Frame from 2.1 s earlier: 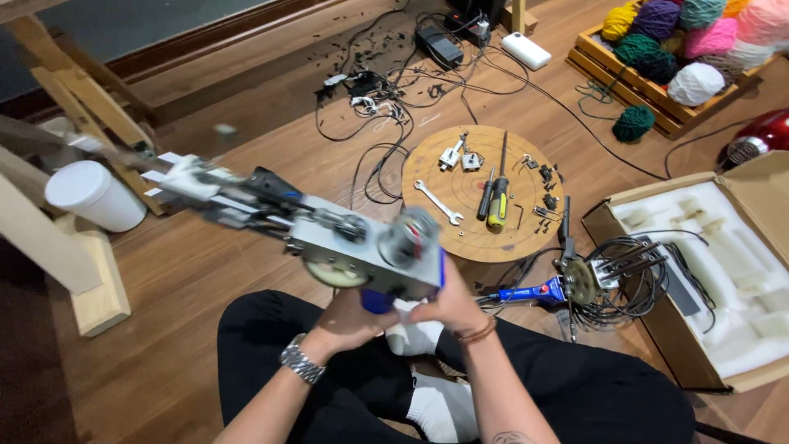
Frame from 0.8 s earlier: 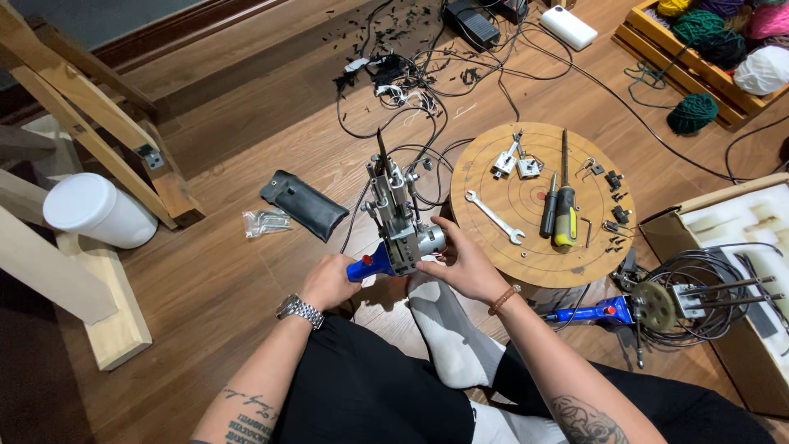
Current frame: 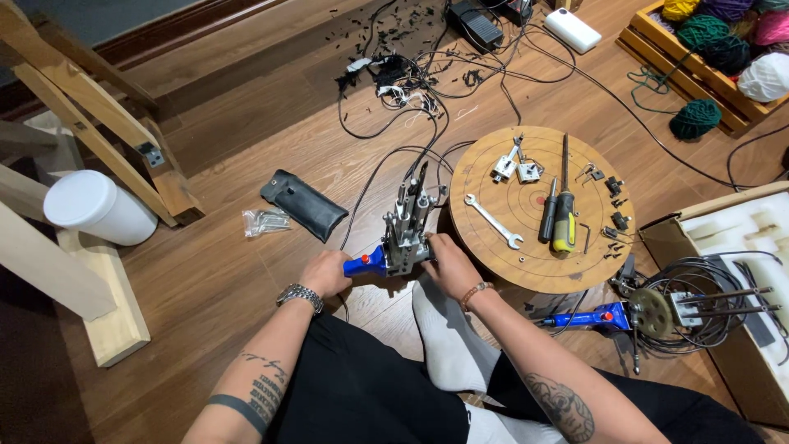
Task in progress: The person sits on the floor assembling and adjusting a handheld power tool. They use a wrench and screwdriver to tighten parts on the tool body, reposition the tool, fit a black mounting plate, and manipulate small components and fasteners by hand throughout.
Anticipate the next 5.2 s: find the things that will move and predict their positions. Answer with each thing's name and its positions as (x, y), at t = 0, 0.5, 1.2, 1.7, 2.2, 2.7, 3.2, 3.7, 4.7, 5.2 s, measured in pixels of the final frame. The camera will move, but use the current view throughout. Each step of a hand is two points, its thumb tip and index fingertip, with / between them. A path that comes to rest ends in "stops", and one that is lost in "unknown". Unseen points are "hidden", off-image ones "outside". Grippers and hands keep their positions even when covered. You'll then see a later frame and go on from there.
silver tufting gun with blue handle: (404, 241) (409, 265) (512, 245) (492, 299) (476, 302) (471, 302) (480, 301) (491, 303) (462, 304) (460, 295)
left hand: (349, 282)/(352, 268) (361, 294)/(366, 280) (375, 256)/(381, 222) (405, 293)/(415, 266) (411, 286)/(423, 279) (410, 300)/(422, 281) (437, 308)/(429, 285) (454, 329)/(427, 292) (420, 299)/(420, 287) (417, 300)/(410, 277)
right hand: (424, 268)/(425, 239) (443, 295)/(448, 260) (538, 311)/(543, 262) (520, 356)/(527, 314) (485, 334)/(496, 311) (481, 332)/(489, 308) (485, 329)/(492, 305) (498, 333)/(500, 308) (480, 331)/(486, 307) (477, 327)/(484, 301)

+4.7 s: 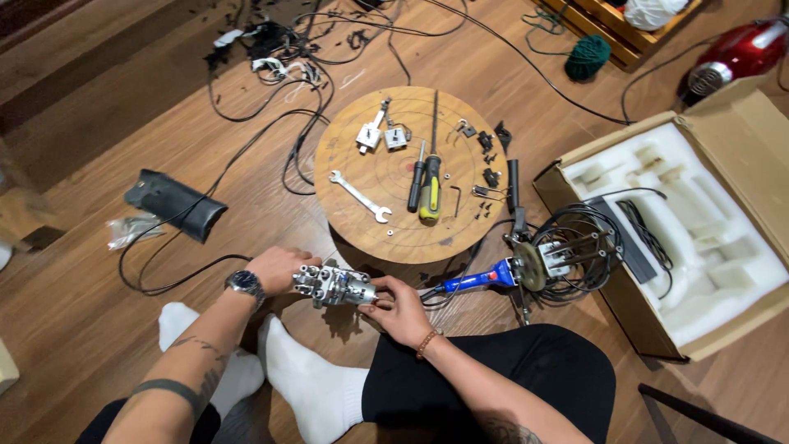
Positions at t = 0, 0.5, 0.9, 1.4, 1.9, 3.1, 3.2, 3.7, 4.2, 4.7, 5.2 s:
black round mounting plate with handle: (503, 136) (503, 136) (503, 136) (503, 136) (503, 136) (540, 79) (546, 54) (427, 25) (341, 105) (337, 105) (349, 87)
small black bracket block: (491, 178) (491, 178) (491, 178) (491, 178) (491, 178) (491, 178) (491, 178) (491, 178) (491, 178) (483, 154) (391, 143)
left hand: (310, 284)/(310, 271) (306, 285)/(299, 262) (278, 294)/(281, 256) (217, 210)/(210, 192) (298, 134)/(296, 153) (339, 70)/(342, 87) (356, 54)/(361, 69) (430, 31)/(435, 33) (335, 114)/(346, 117) (336, 120)/(340, 126) (377, 145)/(367, 94)
right hand: (361, 309)/(370, 282) (354, 306)/(365, 278) (434, 289)/(440, 281) (764, 247)/(707, 238) (524, 131)/(518, 134) (542, 88)/(541, 90) (544, 67)/(543, 66) (421, 57)/(420, 53) (491, 162)/(494, 161) (480, 162)/(482, 159) (388, 156)/(398, 140)

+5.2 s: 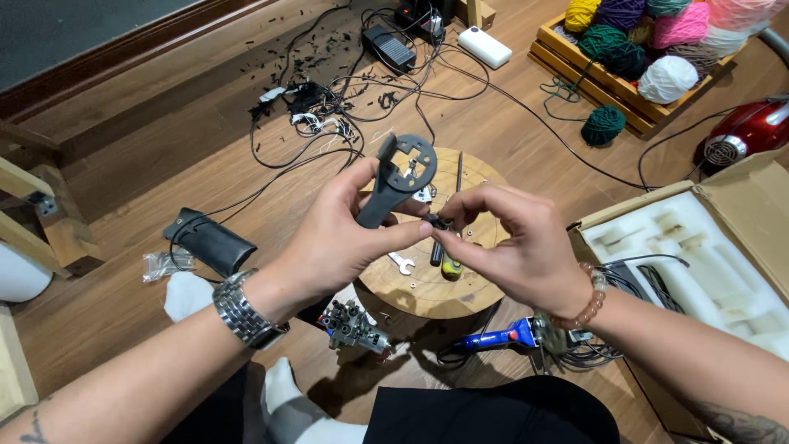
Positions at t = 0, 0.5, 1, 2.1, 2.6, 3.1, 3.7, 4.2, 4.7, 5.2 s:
black round mounting plate with handle: (402, 170) (391, 168) (354, 241) (315, 293) (312, 293) (319, 288) (322, 278) (332, 267) (340, 271) (347, 287)
small black bracket block: (436, 221) (427, 217) (454, 237) (391, 298) (392, 298) (393, 298) (405, 277) (388, 248) (394, 249) (378, 268)
left hand: (427, 227)/(418, 179) (418, 219)/(408, 181) (356, 263)/(354, 258) (299, 330)/(318, 277) (295, 323)/(310, 266) (308, 323)/(322, 262) (298, 288)/(326, 266) (310, 271)/(327, 268) (331, 283)/(341, 277) (337, 295)/(346, 302)
right hand: (436, 235)/(446, 221) (423, 232)/(428, 209) (457, 229)/(443, 218) (335, 316)/(323, 259) (341, 309)/(326, 260) (343, 310)/(337, 256) (347, 302)/(363, 238) (383, 273)/(375, 234) (398, 280)/(386, 233) (380, 300)/(367, 253)

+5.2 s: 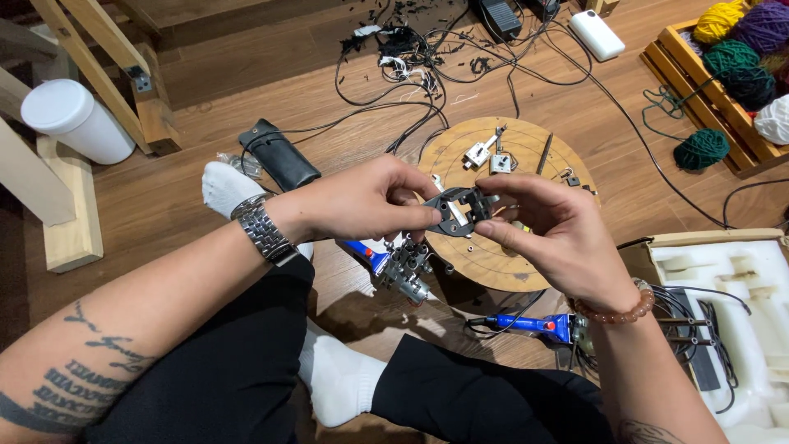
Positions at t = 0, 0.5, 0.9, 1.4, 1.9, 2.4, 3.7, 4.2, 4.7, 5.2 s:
black round mounting plate with handle: (452, 212) (453, 215) (454, 215) (452, 214) (451, 213) (449, 214) (471, 195) (484, 199) (453, 209) (436, 218)
small black bracket block: (482, 205) (477, 209) (477, 211) (473, 210) (472, 207) (468, 209) hidden hidden (477, 207) (460, 212)
left hand: (440, 218)/(443, 228) (443, 220)/(446, 231) (443, 221)/(448, 235) (444, 220)/(419, 236) (441, 219)/(417, 238) (443, 219)/(414, 238) (456, 206)/(471, 208) (459, 208)/(472, 200) (440, 222)/(443, 234) (416, 247)/(416, 236)
right hand: (480, 234)/(478, 187) (483, 236)/(474, 189) (482, 233)/(474, 192) (479, 231)/(478, 201) (482, 229)/(479, 199) (477, 228)/(469, 198) (492, 204)/(498, 187) (499, 209)/(517, 170) (459, 246)/(487, 171) (440, 247)/(453, 196)

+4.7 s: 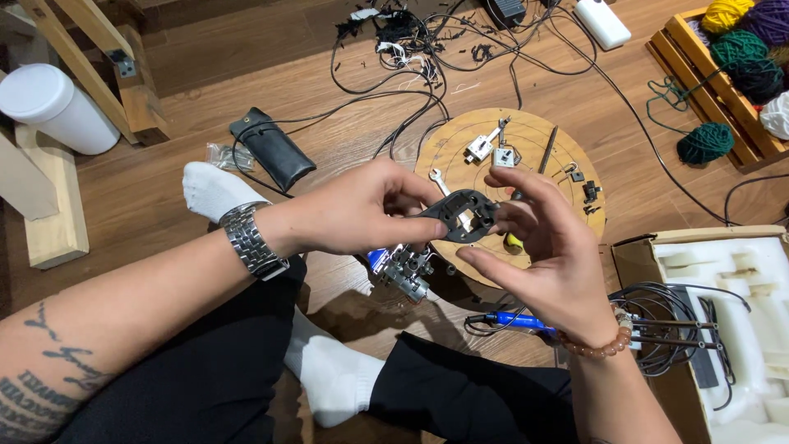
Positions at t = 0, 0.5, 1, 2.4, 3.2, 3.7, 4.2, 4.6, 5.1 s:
black round mounting plate with handle: (460, 216) (440, 224) (422, 242) (405, 241) stops
small black bracket block: (486, 215) (466, 218) (440, 239) (420, 237) stops
left hand: (446, 231)/(448, 242) (419, 255)/(419, 243) (410, 277)/(429, 228) (392, 262)/(410, 223) (391, 260)/(419, 227) (393, 264)/(424, 226) (394, 262)/(422, 224) (380, 265)/(414, 218) (400, 266)/(417, 222)
right hand: (465, 255)/(497, 175) (445, 255)/(459, 201) (430, 279)/(425, 217) (418, 272)/(427, 213) (418, 276)/(429, 221) (415, 276)/(428, 225) (423, 265)/(430, 232) (425, 263)/(433, 229) (430, 267)/(436, 242)

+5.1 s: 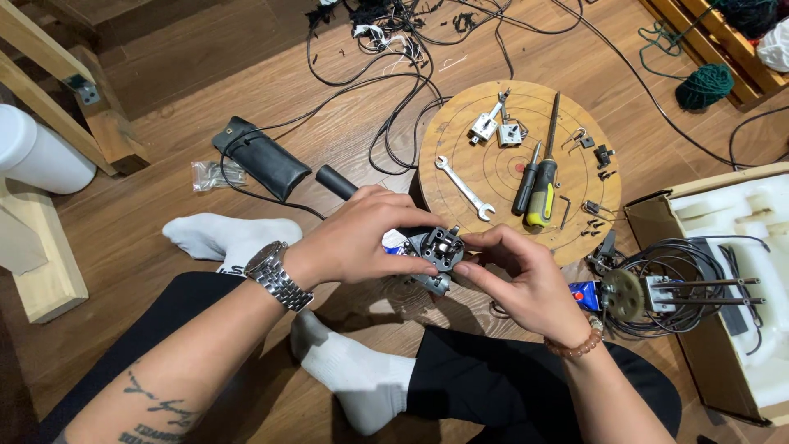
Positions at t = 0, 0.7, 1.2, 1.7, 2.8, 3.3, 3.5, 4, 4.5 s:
small black screw: hidden hidden hidden hidden hidden (594, 219) (591, 202) (467, 248) (462, 242)
left hand: (435, 277)/(442, 225) (437, 278)/(446, 229) (442, 280)/(448, 231) stops
right hand: (463, 271)/(465, 243) (458, 278)/(470, 247) (444, 291)/(461, 229) (441, 284)/(459, 261) (620, 237)/(624, 225) (593, 220)/(598, 216) (591, 206)/(594, 207) (472, 256)/(472, 252) (471, 258)/(462, 242)

